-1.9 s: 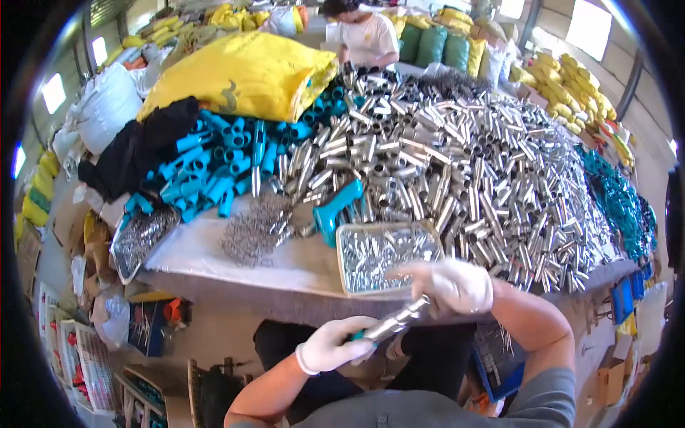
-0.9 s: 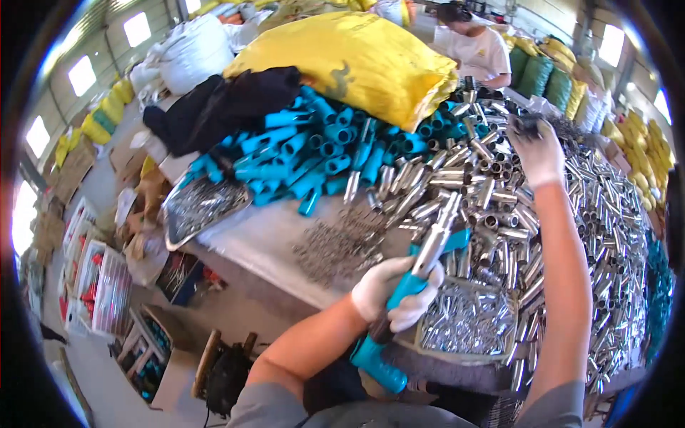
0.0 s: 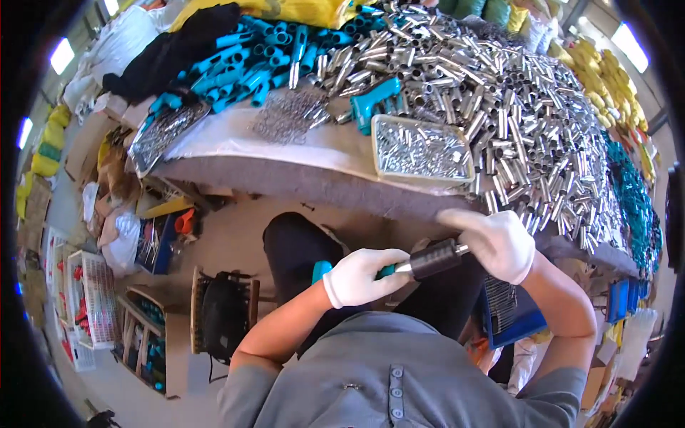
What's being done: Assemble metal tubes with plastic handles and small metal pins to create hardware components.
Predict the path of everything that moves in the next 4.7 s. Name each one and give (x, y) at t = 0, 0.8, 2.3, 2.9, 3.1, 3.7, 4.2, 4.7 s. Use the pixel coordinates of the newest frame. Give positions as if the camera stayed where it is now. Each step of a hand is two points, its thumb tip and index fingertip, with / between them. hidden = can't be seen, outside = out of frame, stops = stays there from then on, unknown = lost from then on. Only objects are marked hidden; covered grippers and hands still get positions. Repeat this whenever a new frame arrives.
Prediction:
teal pistol handle with metal tube: (380, 272) (384, 282) (378, 277) (390, 302) (390, 298) hidden hidden hidden
black ribbed plastic sleeve: (433, 259) (435, 274) hidden (373, 274) hidden hidden hidden hidden
left hand: (406, 279)/(409, 265) (415, 293)/(415, 280) (344, 232)/(347, 243) (384, 275)/(382, 283) (388, 274)/(390, 280) (395, 250)/(386, 244) (373, 251)/(367, 249) (349, 245)/(354, 239)
right hand: (464, 236)/(448, 213) (459, 265)/(452, 229) (408, 303)/(413, 279) (400, 300)/(404, 288) (403, 289)/(407, 283) (391, 280)/(391, 278) (377, 276)/(377, 276) (361, 265)/(357, 261)

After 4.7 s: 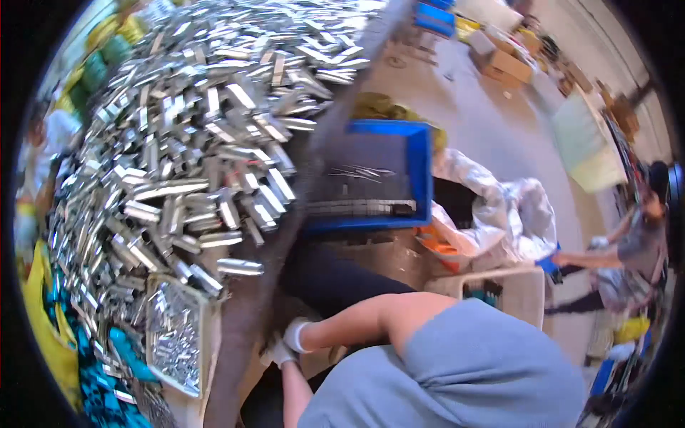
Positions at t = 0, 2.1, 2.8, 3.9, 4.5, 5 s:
teal pistol handle with metal tube: hidden (541, 279) (469, 322) (463, 316) hidden hidden
white perforated plastic basket: (495, 297) (495, 297) (495, 297) (495, 297) (496, 312) (493, 307)
left hand: (279, 343)/(274, 334) (268, 333)/(270, 321) (266, 349)/(265, 342) (256, 344)/(269, 338) (248, 331)/(256, 321) (271, 346)/(279, 337)
right hand: (298, 354)/(294, 352) (564, 298)/(564, 291) (483, 328)/(482, 326) (436, 339)/(433, 338) (446, 307)/(444, 307) (444, 301)/(444, 301)

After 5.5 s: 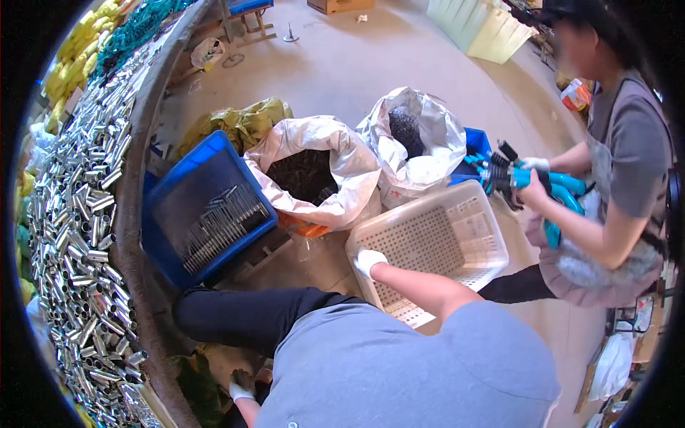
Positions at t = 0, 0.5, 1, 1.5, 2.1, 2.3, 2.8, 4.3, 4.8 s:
left hand: (238, 371)/(241, 362) (228, 370)/(233, 364) (241, 375)/(247, 364) (234, 376)/(240, 367) (236, 372)/(240, 363) (239, 345)/(242, 336) (245, 353)/(244, 347) outside outside
right hand: (356, 259)/(360, 261) (362, 240)/(366, 242) (340, 235)/(336, 234) (275, 285)/(268, 278) (264, 298)/(256, 291) (262, 304)/(254, 297) (255, 312)/(243, 307) outside/(132, 427) (136, 426)/(133, 424)

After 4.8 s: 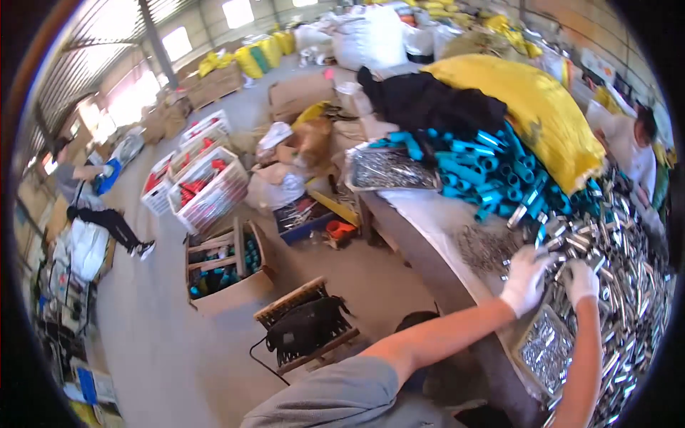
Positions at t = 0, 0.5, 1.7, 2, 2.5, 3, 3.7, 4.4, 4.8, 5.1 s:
left hand: (541, 274)/(553, 257) (529, 303)/(533, 292) (521, 309)/(521, 297) (520, 311)/(527, 296) (525, 312)/(532, 301) (524, 306)/(531, 297) (519, 302)/(523, 294) (516, 302)/(520, 296) stops
right hand: (568, 272)/(570, 268) (562, 325)/(565, 317) (503, 338)/(508, 334) (572, 287)/(572, 282) (584, 250)/(584, 252) (526, 217)/(524, 209) (608, 314)/(611, 308) unknown

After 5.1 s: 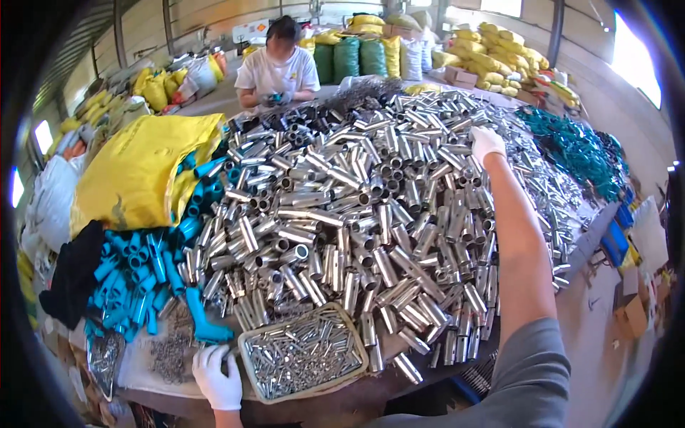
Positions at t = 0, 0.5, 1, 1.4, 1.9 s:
right hand: (477, 139)/(473, 135) (451, 124)/(445, 122) (450, 100)/(442, 86) (327, 238)/(307, 221) (259, 197)/(267, 187)

